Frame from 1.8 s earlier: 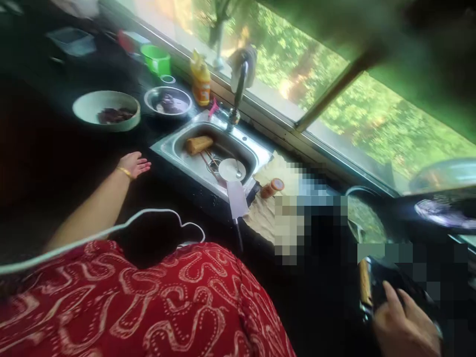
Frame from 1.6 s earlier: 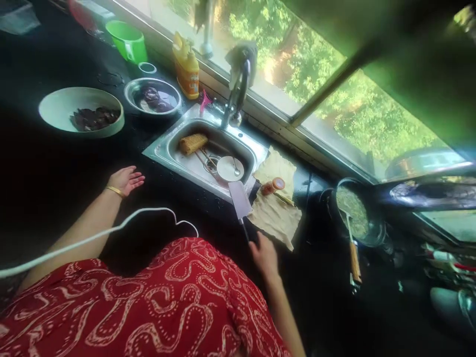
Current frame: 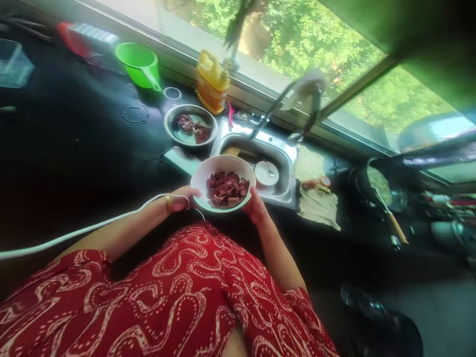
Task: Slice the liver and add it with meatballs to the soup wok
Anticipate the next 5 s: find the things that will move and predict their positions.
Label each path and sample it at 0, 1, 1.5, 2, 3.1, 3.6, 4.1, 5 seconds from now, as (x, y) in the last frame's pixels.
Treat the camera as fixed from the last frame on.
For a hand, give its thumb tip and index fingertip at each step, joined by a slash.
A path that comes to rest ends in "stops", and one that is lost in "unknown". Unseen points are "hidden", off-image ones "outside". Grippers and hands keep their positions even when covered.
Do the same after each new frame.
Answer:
white bowl: (223, 183) (325, 206) (316, 175) (322, 169) (354, 218) (350, 213) (413, 226) (427, 179)
sliced liver: (227, 188) (334, 209) (322, 174) (332, 171) (342, 218) (345, 215) (406, 229) (426, 183)
left hand: (202, 198)/(208, 193) (338, 207)/(322, 192) unknown
right hand: (248, 186)/(239, 184) (345, 207)/(342, 200) (324, 179)/(338, 167) (337, 177)/(346, 168) (374, 237)/(369, 225) (369, 232)/(361, 222) (436, 242)/(425, 229) (436, 187)/(432, 184)

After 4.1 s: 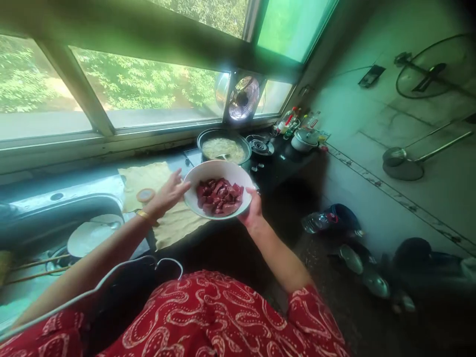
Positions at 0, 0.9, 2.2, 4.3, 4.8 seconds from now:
white bowl: (219, 189) (236, 130) (182, 148) (180, 169) (180, 169)
sliced liver: (219, 195) (241, 131) (235, 140) stops
wooden-handled ladle: (222, 157) (222, 157) (222, 157) (259, 134) (253, 141)
left hand: (198, 181)/(196, 174) (226, 133)/(215, 128) (196, 205)/(190, 207) (187, 225)/(186, 226) (197, 216)/(190, 220)
right hand: (244, 188)/(233, 182) (247, 132)/(245, 131) (198, 155)/(193, 154) (260, 140)/(259, 140) (251, 143)/(252, 143)

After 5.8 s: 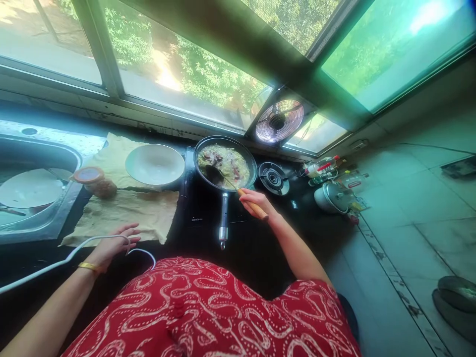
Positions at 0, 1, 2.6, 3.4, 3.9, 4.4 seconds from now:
wooden-handled ladle: (237, 190) (245, 171) hidden (244, 201) (243, 177) (221, 178)
left hand: (141, 230)/(139, 226) (128, 241)/(128, 235) (126, 244)/(128, 240) (111, 232)/(116, 229) (98, 227)/(101, 224) (76, 227)/(83, 223)
right hand: (240, 203)/(237, 202) (248, 178)/(246, 178) unknown

